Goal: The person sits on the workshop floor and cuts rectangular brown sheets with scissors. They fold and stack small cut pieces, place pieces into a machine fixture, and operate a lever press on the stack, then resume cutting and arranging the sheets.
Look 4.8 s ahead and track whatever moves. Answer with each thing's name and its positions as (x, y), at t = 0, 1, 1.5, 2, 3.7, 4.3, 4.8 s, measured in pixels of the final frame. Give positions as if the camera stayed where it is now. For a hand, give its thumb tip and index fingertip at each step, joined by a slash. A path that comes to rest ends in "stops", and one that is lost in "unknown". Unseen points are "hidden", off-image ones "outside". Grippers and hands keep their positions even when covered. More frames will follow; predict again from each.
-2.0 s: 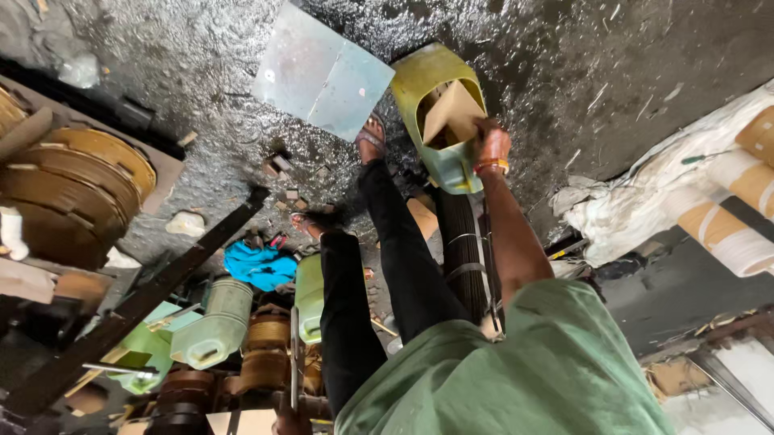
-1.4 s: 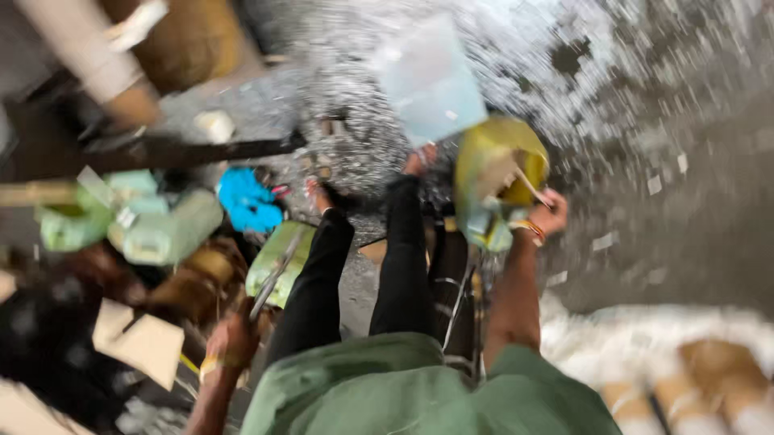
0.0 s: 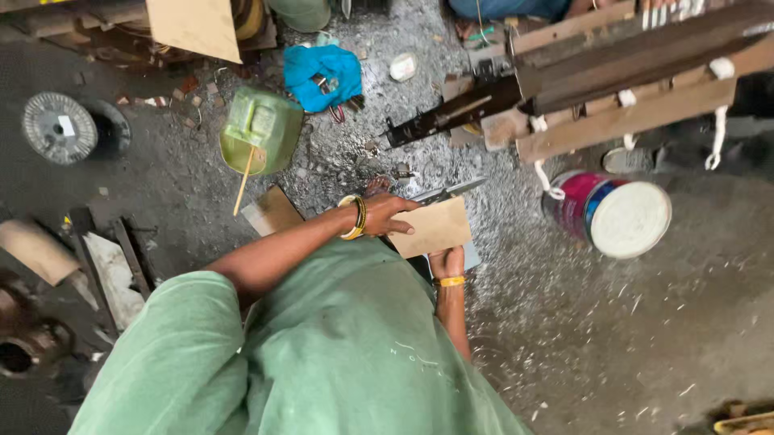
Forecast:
small brown cardboard sheet: (431, 227) (271, 215) (324, 251) (297, 196) hidden (420, 203) (412, 183)
large metal scissors: (433, 196) (519, 228) (534, 233) (475, 228) (439, 207) (455, 229) (466, 233)
left hand: (413, 236)/(423, 217) (280, 234)/(269, 220) (325, 255)/(323, 250) (286, 187)/(292, 179) (306, 184)/(298, 180) (410, 203)/(406, 189) (407, 189)/(402, 177)
right hand: (457, 215)/(443, 200) (536, 196)/(519, 186) (536, 225)/(526, 231) (471, 231)/(468, 245) (444, 227)/(445, 229) (466, 250)/(461, 251) (474, 251)/(476, 255)

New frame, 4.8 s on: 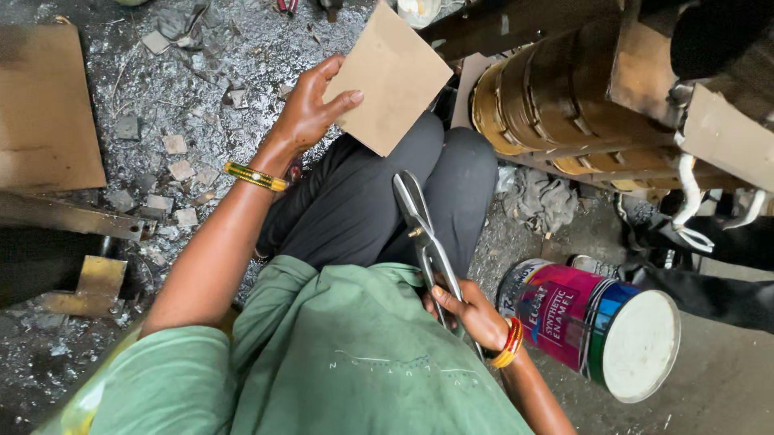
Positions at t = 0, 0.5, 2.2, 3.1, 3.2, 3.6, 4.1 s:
small brown cardboard sheet: (388, 80) (389, 135) (475, 168) stops
large metal scissors: (428, 248) (447, 225) (397, 210) stops
left hand: (364, 102)/(364, 73) (374, 124)/(380, 117) outside (667, 23)/outside (671, 22)/outside (670, 19)/outside (670, 28)/outside
right hand: (435, 286)/(428, 299) (442, 269)/(430, 269) (393, 252)/(395, 266) stops

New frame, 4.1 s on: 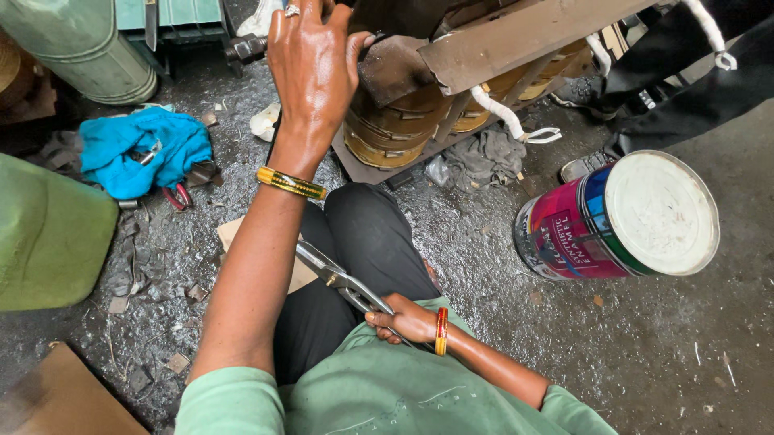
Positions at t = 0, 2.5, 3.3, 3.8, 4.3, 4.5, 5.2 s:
small brown cardboard sheet: (295, 271) (295, 271) (258, 264) (262, 250) (262, 238) (253, 233) (272, 257)
large metal scissors: (346, 284) (350, 286) (366, 279) (358, 279) (365, 295) (368, 295) (371, 290)
left hand: (364, 39)/(345, 17) (286, 79)/(276, 68) (257, 247)/(254, 239) (265, 245)/(274, 245) (256, 247)/(254, 236) (247, 233)/(242, 219) (266, 255)/(266, 238)
right hand: (367, 317)/(378, 326) (368, 313)/(366, 325) (386, 309)/(385, 321) (375, 316)/(385, 324) (394, 328)/(406, 337) (409, 327)/(415, 331) (404, 326)/(412, 326)

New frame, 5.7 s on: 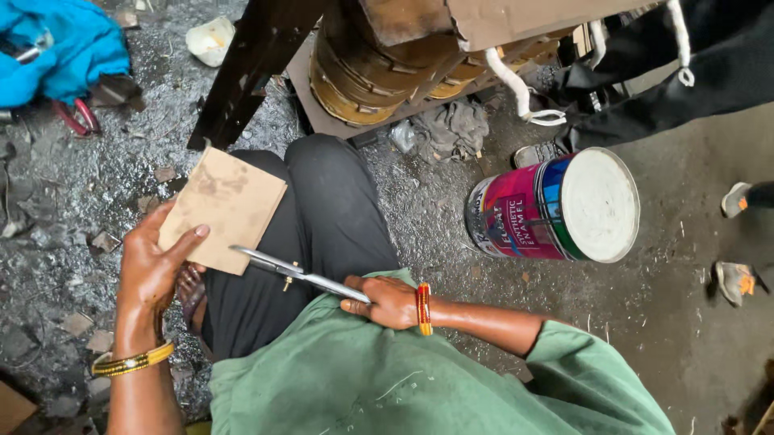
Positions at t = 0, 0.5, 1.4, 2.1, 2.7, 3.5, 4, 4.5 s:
small brown cardboard sheet: (224, 210) (247, 220) (249, 236) (251, 206) (251, 208) (255, 213) (215, 222) (212, 247)
large metal scissors: (305, 275) (328, 289) (336, 320) (338, 271) (328, 267) (321, 265) (323, 273) (323, 271)
left hand: (206, 229)/(194, 203) (233, 242)/(208, 217) (230, 238)/(211, 212) (240, 223)/(213, 194) (238, 224)/(213, 197) (241, 229)/(216, 203) (196, 238)/(176, 212) (194, 264)/(178, 235)
right hand: (342, 304)/(350, 297) (360, 318)/(366, 305) (372, 310)/(362, 319) (368, 307)/(358, 284) (358, 300)/(360, 283) (353, 296)/(359, 287) (359, 308)/(355, 292) (358, 308)/(355, 297)

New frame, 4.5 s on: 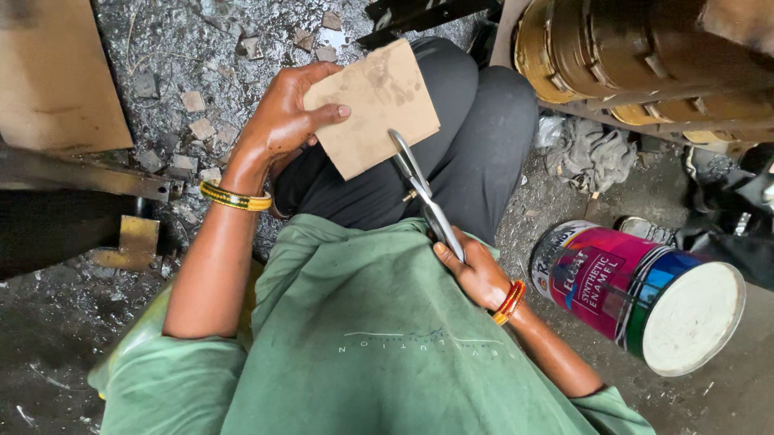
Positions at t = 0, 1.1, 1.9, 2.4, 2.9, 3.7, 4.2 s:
small brown cardboard sheet: (373, 109) (384, 127) (348, 116) (348, 125) (355, 131) (371, 160) (377, 183)
left hand: (349, 112)/(350, 78) (361, 133)/(361, 100) (323, 119)/(324, 87) (324, 128)/(326, 99) (334, 137)/(337, 106) (350, 168)/(350, 137) (363, 185)/(368, 163)

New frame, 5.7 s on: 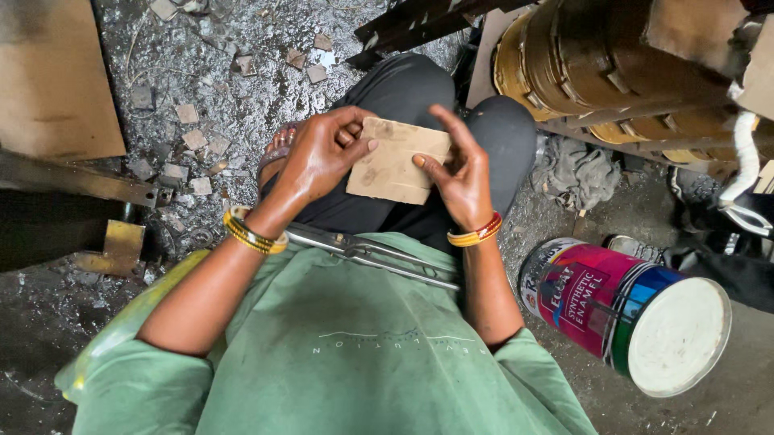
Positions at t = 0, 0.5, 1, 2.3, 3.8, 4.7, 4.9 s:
small brown cardboard sheet: (398, 161) (396, 164) (389, 175) (396, 165) (400, 155) (393, 176) (397, 164)
left hand: (373, 149)/(371, 129) (374, 145)/(369, 126) (371, 150)/(377, 139) (392, 156)/(375, 140) (395, 142)/(393, 133) (385, 187)/(387, 162) (383, 175)/(387, 159)
right hand: (414, 162)/(433, 115) (401, 151)/(414, 126) (412, 153)/(422, 156) (411, 169)/(416, 138) (410, 137)/(420, 130) (402, 187)/(395, 156) (406, 172)/(401, 148)

